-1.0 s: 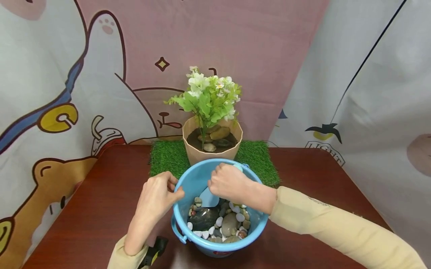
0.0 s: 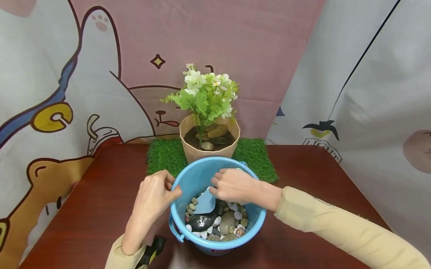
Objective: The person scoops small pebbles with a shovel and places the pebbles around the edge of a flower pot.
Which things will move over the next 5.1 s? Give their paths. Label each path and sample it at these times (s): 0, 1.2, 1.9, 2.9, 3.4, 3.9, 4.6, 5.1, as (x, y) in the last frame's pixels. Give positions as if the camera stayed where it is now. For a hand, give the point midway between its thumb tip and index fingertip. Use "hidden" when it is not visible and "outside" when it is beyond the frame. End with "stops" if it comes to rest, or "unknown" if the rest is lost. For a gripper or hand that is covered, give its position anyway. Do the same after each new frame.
light blue plastic shovel: (207, 200) (207, 198) (216, 183) (236, 149) (246, 136) (250, 130) (253, 127) (251, 124)
scoopful of beige pebbles: (192, 205) (186, 208) (194, 190) (216, 149) (227, 133) (231, 128) (235, 127) (228, 136)
right hand: (221, 190) (227, 188) (236, 178) (259, 149) (269, 136) (270, 130) (271, 126) (269, 118)

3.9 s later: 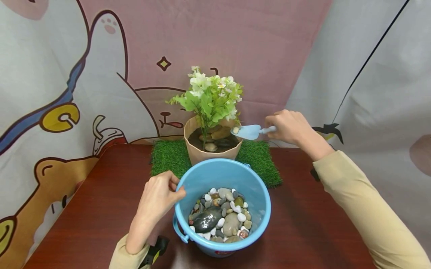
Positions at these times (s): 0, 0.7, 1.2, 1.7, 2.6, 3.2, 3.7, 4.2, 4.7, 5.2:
light blue plastic shovel: (254, 132) (257, 129) (255, 126) (253, 130) (244, 151) (236, 184) (228, 203) (219, 220) (220, 223) (218, 224)
right hand: (274, 132) (276, 128) (274, 120) (271, 124) (269, 147) (255, 175) (243, 194) (234, 206) (233, 209) (233, 215)

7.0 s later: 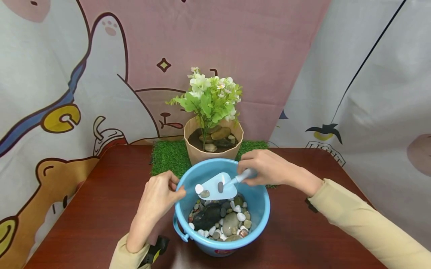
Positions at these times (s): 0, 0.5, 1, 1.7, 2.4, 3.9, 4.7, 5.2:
light blue plastic shovel: (224, 185) (232, 173) (240, 159) (249, 142) (254, 131) (250, 139) (237, 171) (230, 178)
scoopful of white and gray pebbles: (206, 191) (215, 176) (223, 160) (234, 140) (237, 131) (226, 135) stops
right hand: (247, 180) (256, 169) (263, 157) (272, 142) (275, 131) (273, 135) (257, 159) (248, 171)

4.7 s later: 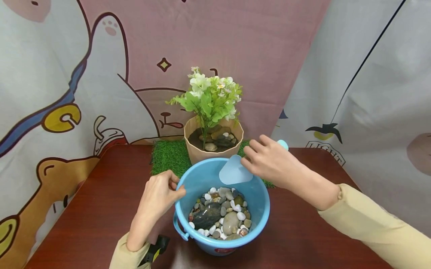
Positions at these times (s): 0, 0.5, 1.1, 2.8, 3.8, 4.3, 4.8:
light blue plastic shovel: (237, 170) (230, 177) (229, 183) (226, 210) stops
right hand: (257, 159) (248, 170) (242, 180) (240, 196) (239, 198) (240, 195) (241, 194)

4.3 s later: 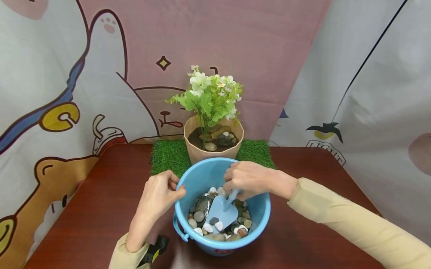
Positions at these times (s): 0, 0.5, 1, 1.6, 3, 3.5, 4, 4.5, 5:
light blue plastic shovel: (224, 210) (224, 209) (216, 213) (221, 186) (243, 136) (242, 132) (239, 139) (233, 166) (230, 193)
scoopful of white and dark pebbles: (216, 223) (217, 222) (200, 231) (202, 197) (225, 140) (222, 143) hidden hidden hidden
right hand: (240, 195) (241, 194) (234, 200) (244, 178) (262, 136) (259, 131) (260, 135) (259, 157) (249, 182)

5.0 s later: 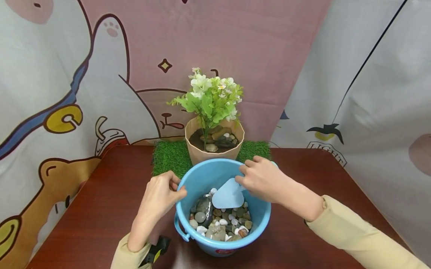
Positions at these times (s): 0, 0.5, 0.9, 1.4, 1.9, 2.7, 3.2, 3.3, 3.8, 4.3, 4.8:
light blue plastic shovel: (230, 194) (230, 201) (230, 203) (224, 205) (221, 206) (220, 206) (216, 207) (217, 207) (217, 206) (217, 202) (221, 197)
large dark oval stone: (205, 210) (205, 210) (205, 210) (205, 210) (205, 210) (205, 210) (199, 207) (199, 206) (199, 206) (201, 201) (204, 197)
right hand: (249, 183) (247, 190) (247, 193) (241, 195) (236, 197) (234, 200) (233, 201) (233, 201) (233, 200) (236, 195) (240, 192)

